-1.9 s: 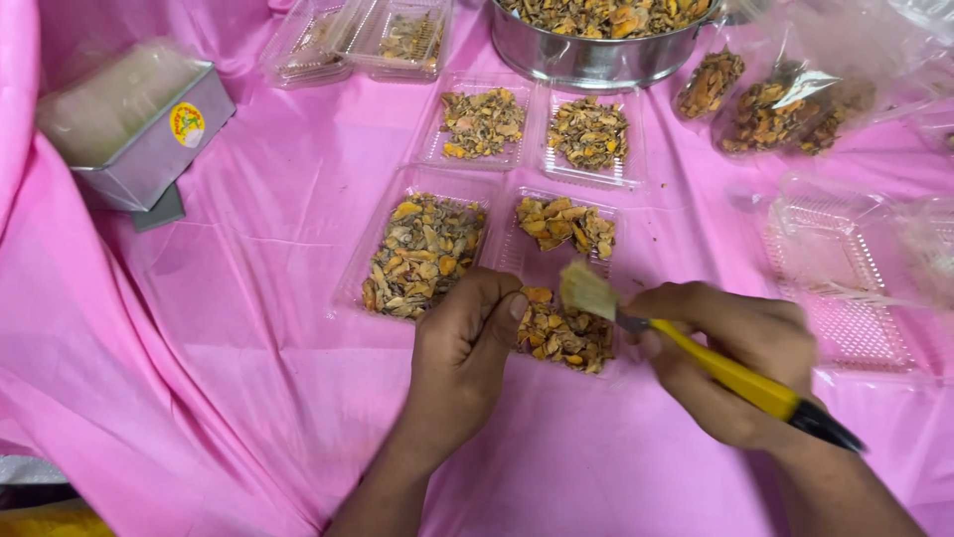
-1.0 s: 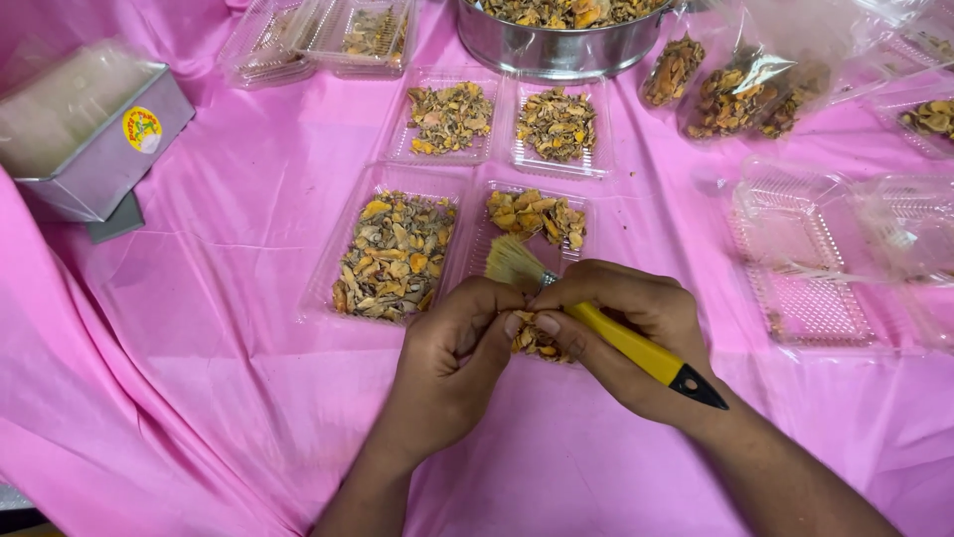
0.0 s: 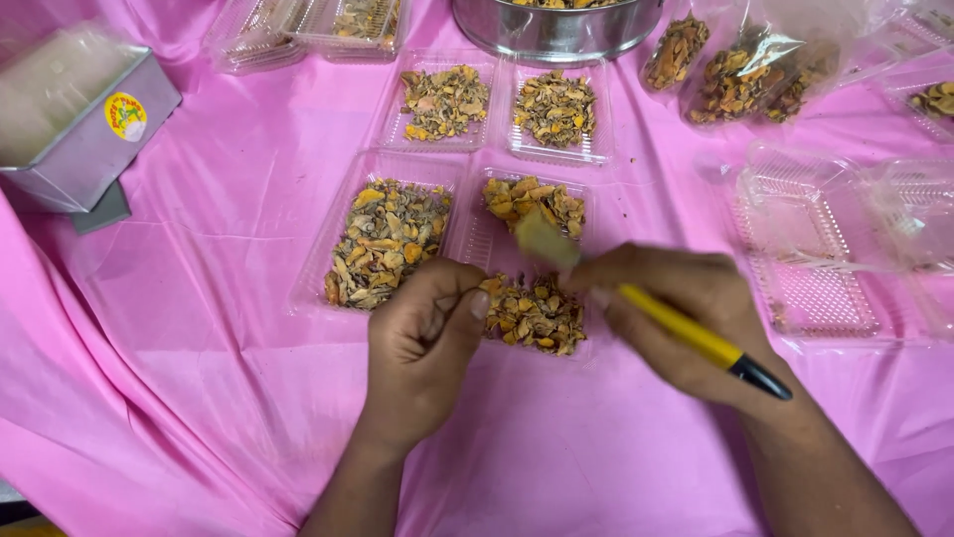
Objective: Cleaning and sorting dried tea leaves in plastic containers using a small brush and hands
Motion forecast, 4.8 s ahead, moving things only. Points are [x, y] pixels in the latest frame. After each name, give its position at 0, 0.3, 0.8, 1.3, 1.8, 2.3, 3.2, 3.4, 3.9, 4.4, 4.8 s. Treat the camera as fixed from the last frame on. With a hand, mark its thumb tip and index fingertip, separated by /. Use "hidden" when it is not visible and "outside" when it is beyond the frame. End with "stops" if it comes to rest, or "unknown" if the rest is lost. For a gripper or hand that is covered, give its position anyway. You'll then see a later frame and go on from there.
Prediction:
small yellow-handled brush: [656, 310] [601, 286] [579, 282] [633, 222] [601, 289] [607, 322] [620, 297] [634, 288] [670, 344] [665, 386] [654, 331]
small dried orange-brown leaf piece: [490, 286] [515, 285] [512, 279] hidden hidden hidden hidden hidden hidden hidden hidden
small dried tan leaf piece: hidden hidden hidden hidden hidden hidden [543, 319] [548, 307] [514, 294] [505, 290] [503, 296]
left hand: [484, 299]/[489, 310] [505, 295]/[510, 288] [509, 292]/[513, 289] [489, 290]/[496, 294] [508, 301]/[515, 296] [506, 303]/[515, 302] [536, 325]/[543, 320] [534, 324]/[544, 325] [509, 311]/[505, 315] [501, 305]/[506, 306] [499, 310]/[491, 326]
right hand: [604, 295]/[575, 284] [539, 275]/[534, 279] [519, 279]/[514, 271] [582, 201]/[562, 169] [560, 314]/[545, 297] [545, 350]/[527, 332] [554, 325]/[543, 315] [563, 311]/[549, 296] [619, 311]/[641, 241] [594, 345]/[575, 338] [606, 314]/[580, 287]

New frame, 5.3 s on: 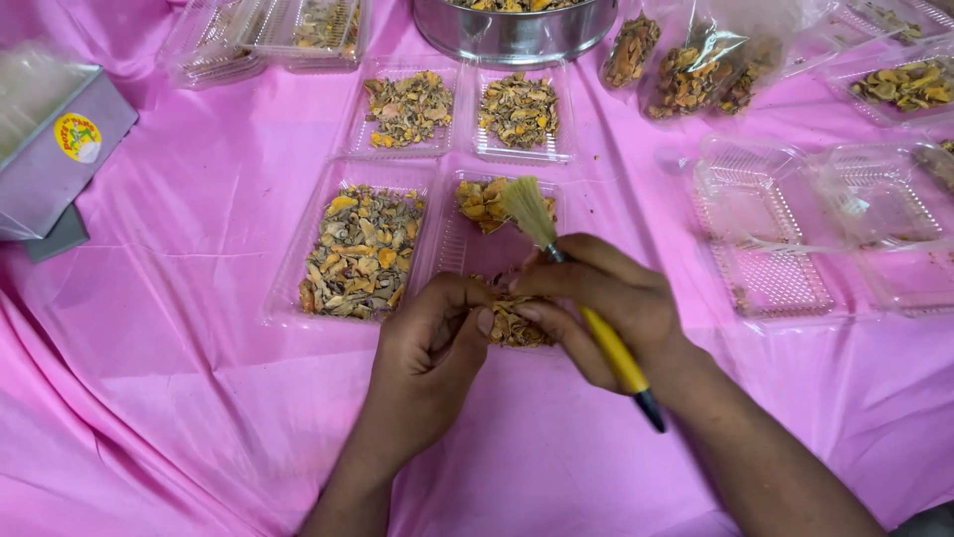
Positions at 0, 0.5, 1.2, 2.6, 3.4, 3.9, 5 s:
small yellow-handled brush: [590, 313] [641, 376] [578, 304] [588, 316] [593, 337] [580, 364] [570, 396]
small dried tan leaf piece: [502, 303] [484, 298] [473, 290] [503, 310] [504, 322] [500, 303] [465, 294]
left hand: [487, 316]/[495, 316] [476, 313]/[476, 319] [464, 309]/[463, 314] [500, 329]/[506, 328] [504, 334]/[532, 324] [488, 317]/[508, 297] [465, 305]/[457, 323]
right hand: [529, 307]/[520, 282] [589, 357]/[617, 277] [523, 288]/[495, 259] [511, 317]/[508, 299] [515, 334]/[507, 306] [524, 329]/[533, 303] [524, 356]/[526, 344]

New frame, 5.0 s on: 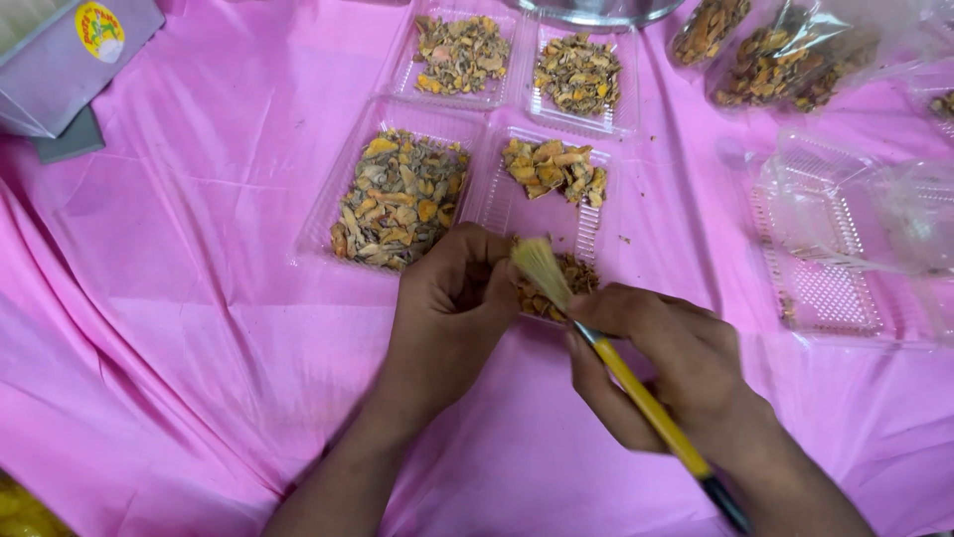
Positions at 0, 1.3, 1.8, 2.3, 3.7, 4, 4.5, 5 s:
small yellow-handled brush: [626, 380] [654, 310] [638, 333] [718, 356] [686, 270] [604, 278] [610, 282] [607, 275]
small dried tan leaf piece: [516, 257] [565, 290] [554, 299] [525, 285] hidden hidden hidden hidden
left hand: [513, 269]/[504, 286] [550, 302]/[557, 294] [545, 315]/[547, 323] [511, 303]/[500, 312] [511, 266]/[514, 267] [512, 270]/[519, 261] [513, 269]/[517, 267] [522, 272]/[528, 264]
right hand: [578, 332]/[584, 319] [590, 286]/[578, 281] [561, 313]/[567, 286] [649, 331]/[655, 290] [610, 238]/[587, 224] [550, 281]/[543, 270] [549, 278]/[552, 276] [543, 274]/[543, 269]

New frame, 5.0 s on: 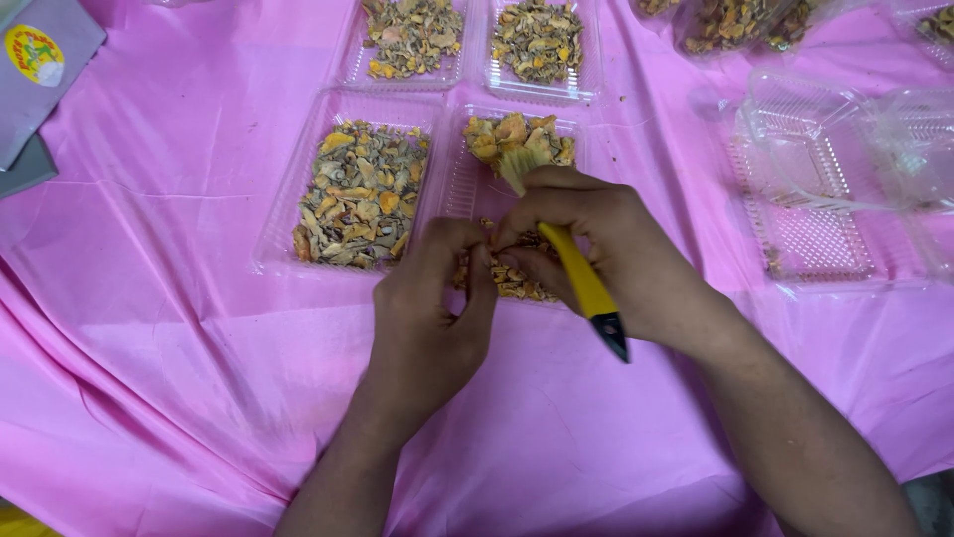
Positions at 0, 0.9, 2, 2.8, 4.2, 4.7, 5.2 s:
small yellow-handled brush: [568, 252] [612, 255] [617, 304] [610, 311] [549, 244] [556, 261] [590, 319]
small dried brown leaf piece: [493, 249] [492, 254] [487, 257] [500, 274] hidden hidden hidden
left hand: [483, 258]/[487, 250] [485, 269]/[480, 278] [477, 271]/[465, 291] [495, 285]/[497, 287] [394, 243]/[396, 246] [418, 238]/[432, 250] [482, 271]/[483, 289]
right hand: [504, 258]/[501, 254] [521, 229]/[520, 215] [522, 294]/[515, 273] [509, 284]/[511, 256] [485, 263]/[469, 258] [503, 253]/[501, 265] [506, 288]/[499, 266]

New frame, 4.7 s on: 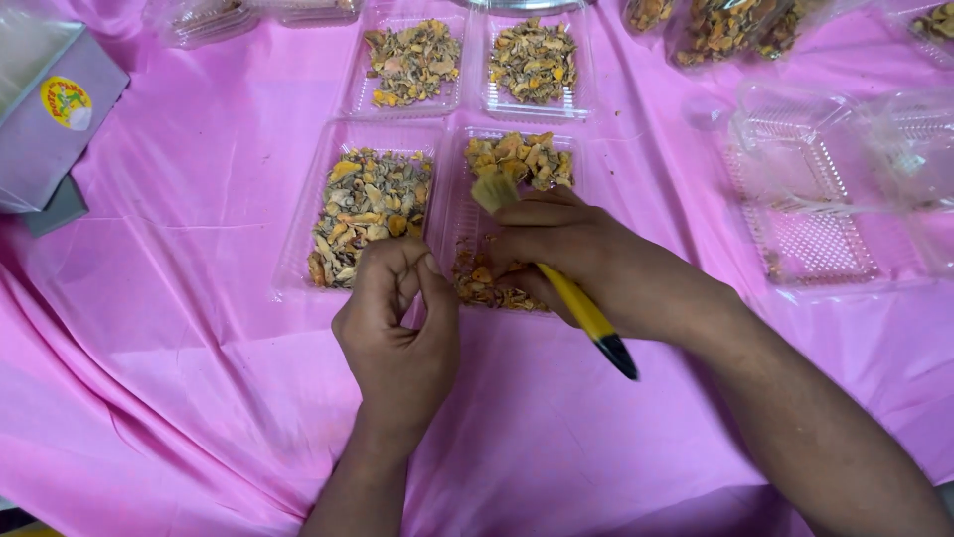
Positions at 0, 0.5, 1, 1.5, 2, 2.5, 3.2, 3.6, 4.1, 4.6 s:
small yellow-handled brush: [555, 277] [586, 333] [636, 363] [633, 368] [575, 335] [610, 314] [654, 299] [616, 237] [673, 133] [637, 255]
small dried orange leaf piece: hidden [492, 281] [474, 278] [474, 276] [488, 300] [509, 289] [489, 281] hidden hidden hidden
left hand: [423, 261]/[437, 272] [483, 291]/[485, 308] [464, 283]/[452, 308] [465, 283]/[455, 304] [480, 292]/[477, 317] [512, 302]/[515, 303] [484, 291]/[473, 317] [470, 293]/[484, 284] [457, 291]/[464, 298] [501, 322]/[508, 277]
right hand: [504, 271]/[502, 283] [507, 306]/[498, 286] [579, 334]/[603, 272] [547, 318]/[529, 304] [498, 307]/[494, 288] [516, 292]/[522, 254] [556, 258]/[553, 241] [528, 197]/[528, 201] [574, 108]/[607, 88] [605, 268]/[546, 251]

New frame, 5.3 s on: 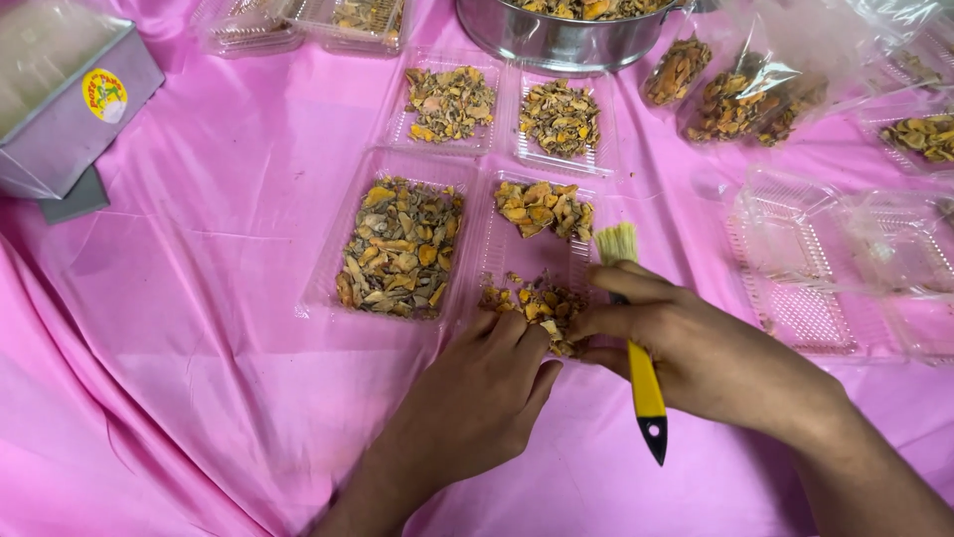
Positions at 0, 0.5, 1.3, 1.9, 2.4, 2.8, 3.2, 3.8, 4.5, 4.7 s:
small yellow-handled brush: [637, 346] [643, 342] [663, 369] [735, 419] [799, 358] [686, 327] [769, 300] [729, 332] [683, 343] [708, 385]
small dried yellow leaf piece: hidden hidden [573, 345] [559, 309] [619, 210] [596, 267] hidden hidden hidden hidden
small dried yellow leaf piece: hidden hidden hidden hidden hidden hidden hidden hidden [579, 298] [559, 276]
left hand: [554, 367]/[535, 371] [566, 381]/[547, 363] [556, 374]/[553, 370] [545, 319]/[539, 330] [606, 247]/[615, 270] [570, 278]/[580, 295] [598, 253]/[613, 274] [602, 294]/[613, 296] [563, 316]/[564, 325] [547, 290]/[541, 310]
right hand: [575, 367]/[562, 352] [581, 356]/[573, 352] [592, 338]/[583, 327] [663, 380]/[654, 366] [735, 321]/[730, 308] [619, 294]/[623, 264] [677, 258]/[661, 251] [643, 289]/[635, 283] [620, 308]/[623, 280] [655, 344]/[680, 309]

